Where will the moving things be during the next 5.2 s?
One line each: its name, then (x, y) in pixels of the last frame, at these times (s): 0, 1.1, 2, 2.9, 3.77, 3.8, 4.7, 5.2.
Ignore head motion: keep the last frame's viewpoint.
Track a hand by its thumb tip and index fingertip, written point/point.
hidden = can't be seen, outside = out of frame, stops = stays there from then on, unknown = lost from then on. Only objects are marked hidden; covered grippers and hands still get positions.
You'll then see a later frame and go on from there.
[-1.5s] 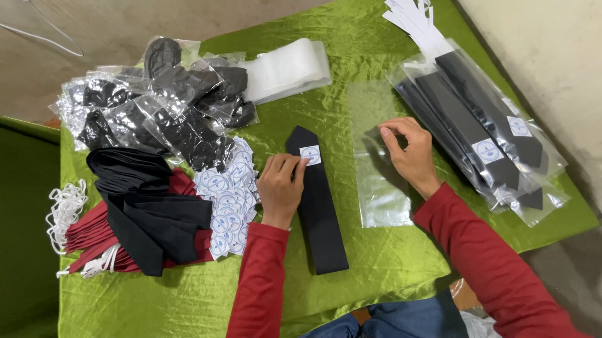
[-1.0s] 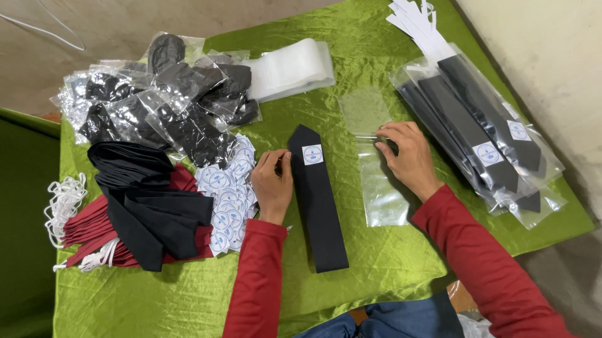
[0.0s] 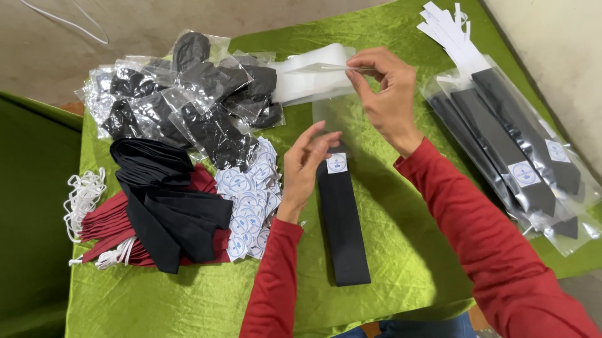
black necktie with white logo label: (343, 212) (343, 212) (343, 212) (347, 210) (351, 208) (350, 208) (371, 225) (373, 220)
clear plastic sleeve bag: (331, 94) (328, 129) (324, 120) (324, 120) (332, 122) stops
left hand: (325, 144)/(323, 122) (317, 137)/(308, 121) (318, 142)/(305, 129) (315, 154)/(310, 141) (320, 159)/(315, 143) (320, 160)/(315, 144) (315, 144)/(310, 129) (315, 148)/(311, 133)
right hand: (347, 70)/(349, 64) (341, 157)/(348, 143) (347, 135)/(352, 142) (339, 168)/(345, 155) (340, 162)/(346, 146) (339, 163)/(346, 145) (348, 189)/(354, 158) (353, 188)/(351, 156)

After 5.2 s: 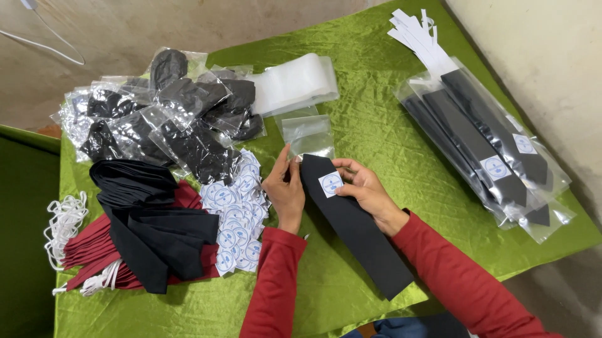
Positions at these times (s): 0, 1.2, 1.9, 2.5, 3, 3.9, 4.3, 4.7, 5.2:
left hand: (294, 158)/(289, 144) (299, 172)/(293, 146) (306, 179)/(304, 149) (293, 173)/(277, 148) (314, 164)/(299, 146) (321, 169)/(303, 148) (302, 161)/(309, 153) (298, 164)/(310, 166) (321, 167)/(312, 157)
right hand: (334, 195)/(329, 164) (337, 187)/(336, 152) (334, 180)/(342, 144) (334, 183)/(341, 142) (335, 183)/(343, 140) (332, 179)/(339, 143) (334, 179)/(343, 142) (332, 180)/(344, 142) (334, 185)/(347, 147)

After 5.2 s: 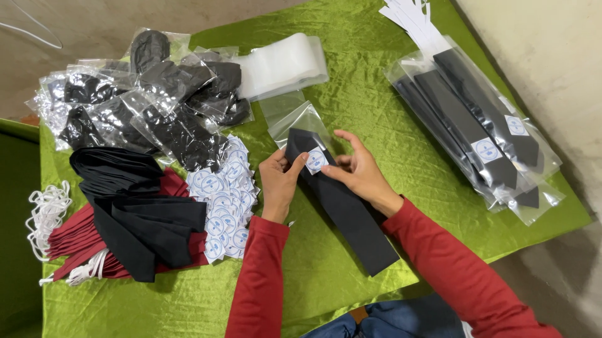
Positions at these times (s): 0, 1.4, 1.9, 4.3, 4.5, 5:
black necktie with white logo label: (339, 202) (347, 231) (344, 228) (339, 219) (334, 221) (332, 220)
clear plastic sleeve bag: (293, 120) (299, 147) (301, 150) (303, 160) (301, 161) (303, 167)
left hand: (310, 151)/(302, 141) (322, 200)/(304, 185) (326, 208)/(303, 191) (335, 222)/(320, 204) (332, 222)/(315, 202) (335, 231)/(338, 226)
right hand: (324, 170)/(337, 130) (360, 258)/(361, 215) (361, 265)/(362, 241) (390, 313)/(387, 276) (361, 301)/(353, 273) (363, 294)/(354, 272)

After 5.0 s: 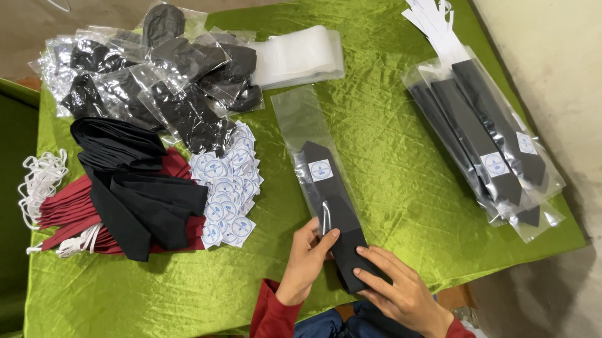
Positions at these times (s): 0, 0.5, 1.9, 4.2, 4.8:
black necktie with white logo label: (337, 216) (335, 217) (335, 221) (334, 203) (331, 201)
clear plastic sleeve bag: (313, 160) (318, 171) (322, 198) (333, 198) (332, 198)
left hand: (338, 228)/(342, 223) (330, 240)/(329, 237) (358, 266)/(353, 269) unknown
right hand: (360, 292)/(354, 269) (355, 292)/(353, 269) (378, 268)/(382, 257) (343, 280)/(350, 260) (344, 267)/(326, 236)

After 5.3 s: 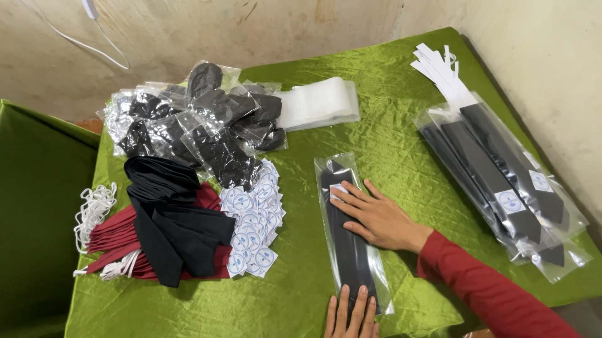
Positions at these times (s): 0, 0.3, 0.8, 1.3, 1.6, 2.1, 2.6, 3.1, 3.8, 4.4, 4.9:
black necktie with white logo label: (348, 237) (348, 237) (348, 237) (348, 237) (348, 237) (348, 237) (348, 237) (348, 237) (350, 237) (355, 246) (354, 283)
clear plastic sleeve bag: (350, 233) (350, 233) (350, 233) (350, 233) (350, 233) (350, 233) (350, 233) (350, 233) (350, 235) (355, 244) (354, 282)
left hand: (376, 324)/(375, 298) (376, 322)/(375, 297) (375, 320)/(375, 297) (375, 320)/(374, 296) (376, 321)/(374, 299) (375, 322)/(373, 298) (375, 322)/(374, 298) (370, 320)/(367, 298) (358, 316)/(359, 308) (360, 323)/(363, 316) outside/(359, 334)
right hand: (344, 227)/(330, 198) (341, 201)/(329, 175) (351, 200)/(340, 176) (370, 300)/(348, 276) (359, 263)/(341, 238) (337, 197)/(325, 173) (343, 223)/(332, 195) (365, 308)/(351, 276) (364, 318)/(363, 295) (395, 333)/(376, 308) (361, 293)/(349, 281)

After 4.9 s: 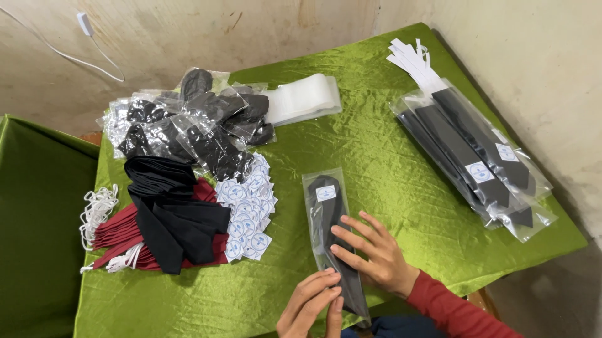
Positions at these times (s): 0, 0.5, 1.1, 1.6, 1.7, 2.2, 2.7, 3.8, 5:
black necktie with white logo label: (337, 246) (323, 263) (338, 240) (333, 195) (335, 191) (323, 194) (324, 193) (324, 193) (484, 131)
clear plastic sleeve bag: (337, 245) (322, 263) (338, 242) (335, 196) (337, 193) (325, 196) (326, 195) (326, 195) (484, 131)
left hand: (338, 294)/(340, 286) (340, 281)/(305, 250) (300, 177)/(328, 179) (337, 196)/(321, 172) (340, 213)/(320, 184) (338, 268)/(325, 246) (356, 274)/(342, 247) (315, 195)/(293, 182) (335, 256)/(329, 233)
right hand: (345, 258)/(333, 247) (338, 292)/(325, 269) (341, 224)/(339, 216) (338, 147)/(337, 148) (338, 143)/(335, 146) (340, 160)/(341, 138) (334, 180)/(319, 167) (337, 156)/(329, 137) (484, 120)/(482, 110)

